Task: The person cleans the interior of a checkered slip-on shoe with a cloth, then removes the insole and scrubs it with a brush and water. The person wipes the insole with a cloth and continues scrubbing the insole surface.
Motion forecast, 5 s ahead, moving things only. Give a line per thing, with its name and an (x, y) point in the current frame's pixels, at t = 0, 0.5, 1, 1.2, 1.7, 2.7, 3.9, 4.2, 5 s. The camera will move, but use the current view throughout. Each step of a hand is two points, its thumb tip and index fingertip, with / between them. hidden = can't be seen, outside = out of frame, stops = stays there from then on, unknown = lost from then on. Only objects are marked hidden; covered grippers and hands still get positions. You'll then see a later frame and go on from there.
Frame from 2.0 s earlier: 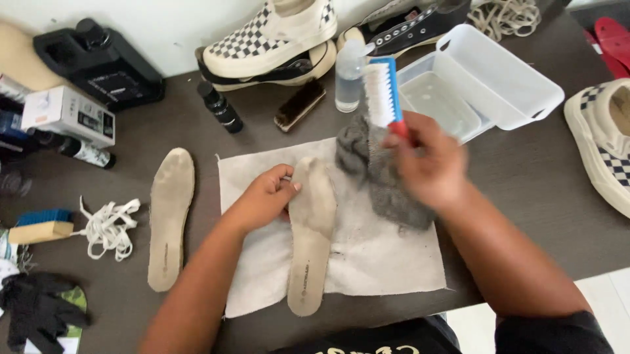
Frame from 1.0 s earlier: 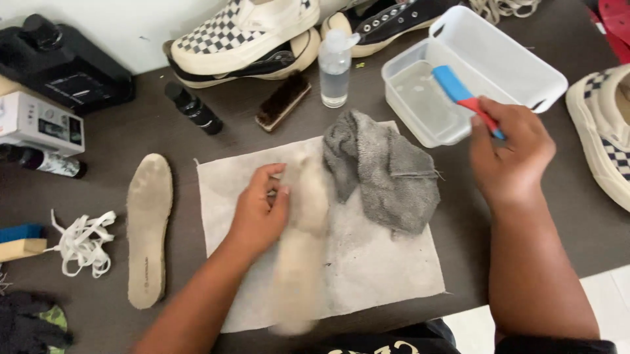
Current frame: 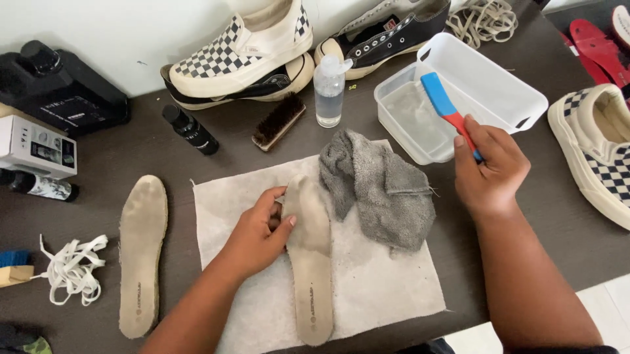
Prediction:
blue and red scrub brush: (450, 114) (456, 107) (455, 107) (452, 108) (449, 108) (448, 109) (470, 100) stops
beige insole with wet stain: (310, 260) (311, 253) (313, 254) (313, 254) (311, 254) (311, 256) (310, 254) (312, 254) (266, 319)
left hand: (292, 218)/(293, 192) (291, 216)/(296, 193) (293, 218)/(296, 194) (295, 220)/(297, 195) (295, 221)/(298, 194) (295, 223)/(296, 195) (293, 223)/(296, 193) (292, 226)/(298, 191) (302, 276)/(312, 279)
right hand: (462, 138)/(471, 119) (463, 139)/(482, 122) (457, 141)/(480, 119) (454, 141)/(476, 118) (453, 141)/(473, 120) (452, 142)/(472, 120) (474, 134)/(483, 119) (476, 133)/(485, 118) (478, 134)/(490, 119)

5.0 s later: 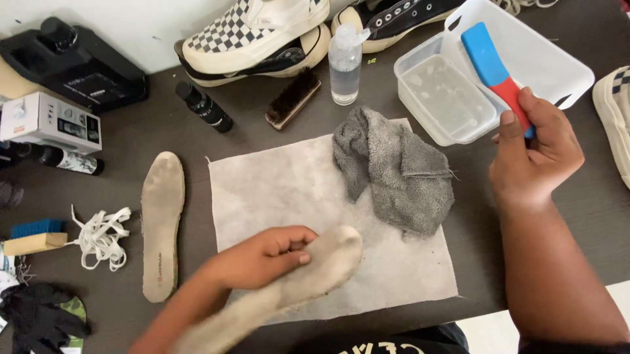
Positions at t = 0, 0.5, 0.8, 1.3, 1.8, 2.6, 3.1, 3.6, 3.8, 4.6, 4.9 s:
blue and red scrub brush: (498, 79) (507, 81) (521, 88) (488, 84) (466, 99) (317, 193) (307, 232) (320, 199) (321, 199) (322, 227) (322, 229)
beige insole with wet stain: (276, 295) (280, 261) (296, 238) (303, 244) (296, 247) (276, 237) (279, 240) (283, 238) stops
left hand: (312, 256)/(322, 259) (291, 225)/(307, 221) (297, 202)/(304, 206) (305, 237)/(318, 214) (297, 225)/(308, 222) (284, 248)/(286, 193) (299, 271)/(292, 190) stops
right hand: (508, 113)/(524, 97) (529, 116)/(541, 89) (542, 127)/(549, 98) (515, 114)/(514, 92) (502, 127)/(493, 99) (308, 163)/(323, 163) (295, 201)/(307, 200) (319, 162)/(326, 161) (311, 172)/(319, 169) (307, 195)/(306, 194) (310, 195)/(311, 196)

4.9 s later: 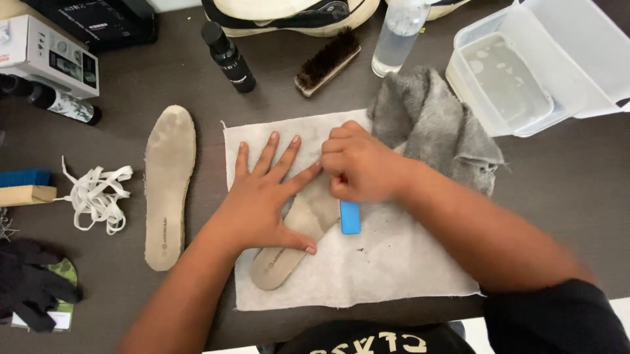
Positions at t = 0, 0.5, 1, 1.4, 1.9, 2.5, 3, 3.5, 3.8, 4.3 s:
blue and red scrub brush: (349, 211) (357, 169) (357, 174) (365, 161) (360, 174) (357, 177) (346, 214) (356, 165) (352, 170) (357, 167)
right hand: (339, 173)/(341, 174) (358, 132)/(370, 129) (346, 143)/(359, 141) (361, 121)/(373, 125) (349, 142)/(361, 142) (341, 144)/(355, 145) (332, 182)/(344, 182) (356, 127)/(365, 130) (352, 135)/(359, 132) (357, 136)/(365, 133)

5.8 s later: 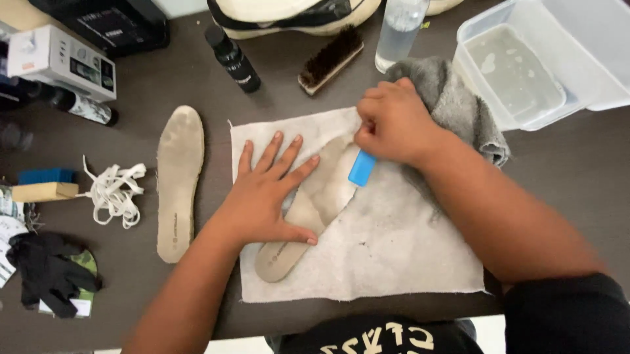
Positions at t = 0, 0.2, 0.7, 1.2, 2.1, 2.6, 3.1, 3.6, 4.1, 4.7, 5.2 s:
blue and red scrub brush: (364, 163) (354, 189) (345, 206) (356, 161) (354, 175) (359, 158) (344, 195) (339, 194) (347, 161) (343, 160) (340, 169)
right hand: (368, 129)/(379, 127) (348, 157)/(358, 155) (338, 176)/(341, 173) (360, 124)/(370, 125) (355, 141)/(361, 136) (362, 121)/(372, 121) (333, 165)/(343, 166) (333, 165)/(339, 163) (354, 124)/(363, 125) (348, 123)/(356, 125) (334, 137)/(338, 137)

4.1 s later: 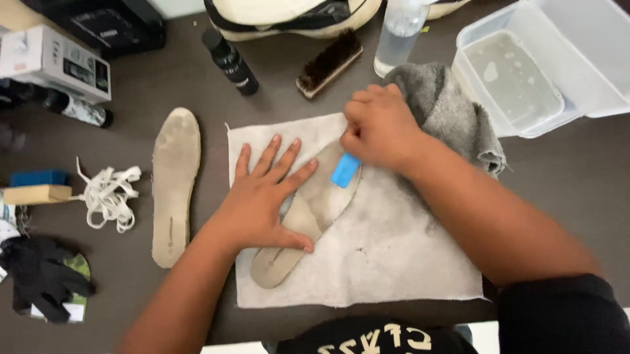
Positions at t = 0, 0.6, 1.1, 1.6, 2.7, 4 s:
blue and red scrub brush: (348, 165) (344, 164) (340, 174) (331, 200) (345, 187) (355, 169)
right hand: (355, 129)/(364, 129) (349, 127)/(357, 129) (335, 141)/(339, 141) (321, 161)/(329, 164) (340, 151)/(345, 154) (353, 135)/(361, 138)

